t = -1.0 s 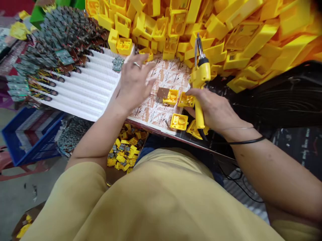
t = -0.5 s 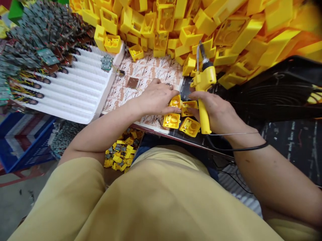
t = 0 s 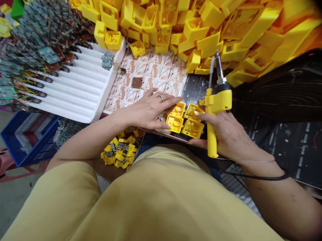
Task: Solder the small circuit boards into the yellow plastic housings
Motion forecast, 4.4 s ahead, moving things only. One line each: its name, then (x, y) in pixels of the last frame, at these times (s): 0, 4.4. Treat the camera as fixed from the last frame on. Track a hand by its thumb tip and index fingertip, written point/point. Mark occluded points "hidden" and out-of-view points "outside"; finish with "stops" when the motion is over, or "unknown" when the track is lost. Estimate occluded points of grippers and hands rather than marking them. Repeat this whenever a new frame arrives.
yellow soldering gun: (216, 107) (232, 133)
left hand: (171, 129)/(183, 100) (163, 107)/(168, 108)
right hand: (189, 140)/(196, 115) (220, 136)/(238, 116)

